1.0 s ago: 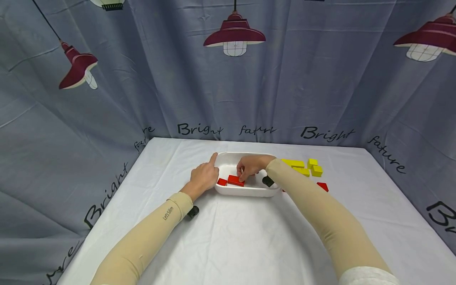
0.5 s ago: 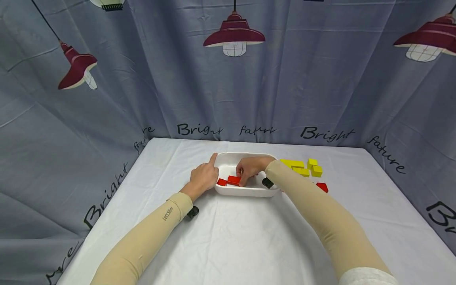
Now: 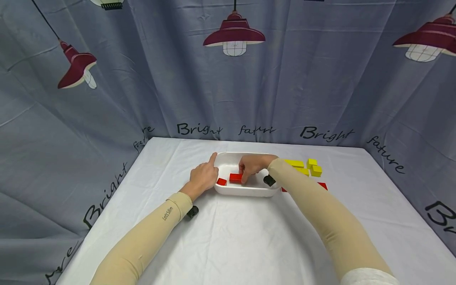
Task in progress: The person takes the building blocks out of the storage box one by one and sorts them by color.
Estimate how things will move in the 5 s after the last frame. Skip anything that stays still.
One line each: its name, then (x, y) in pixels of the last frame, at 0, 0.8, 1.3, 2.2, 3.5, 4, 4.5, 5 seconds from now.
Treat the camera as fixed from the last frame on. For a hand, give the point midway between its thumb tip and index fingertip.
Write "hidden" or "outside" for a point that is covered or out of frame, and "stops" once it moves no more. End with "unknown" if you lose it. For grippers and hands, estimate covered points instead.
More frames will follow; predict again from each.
red rectangular block: (237, 179) (253, 171) (270, 168) (300, 179) (294, 199) stops
right hand: (249, 180) (264, 173) (280, 171) (311, 182) (303, 201) (303, 201) (302, 202) (302, 195)

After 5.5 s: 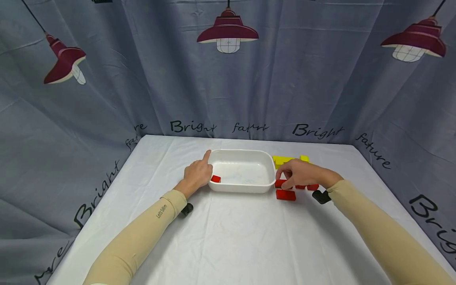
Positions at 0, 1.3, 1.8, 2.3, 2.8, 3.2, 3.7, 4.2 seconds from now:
right hand: (286, 184) (244, 164) (233, 166) (227, 173) (224, 178) stops

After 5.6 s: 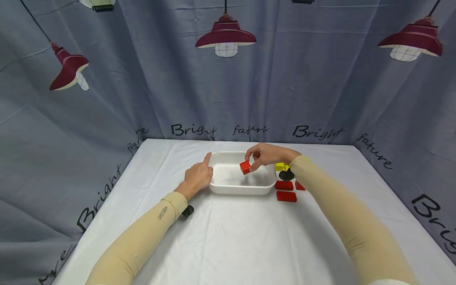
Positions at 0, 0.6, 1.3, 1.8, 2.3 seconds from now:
red cube block: (245, 167) (272, 170) (301, 185) (307, 192) (309, 199)
right hand: (254, 167) (281, 171) (310, 186) (316, 193) (317, 199)

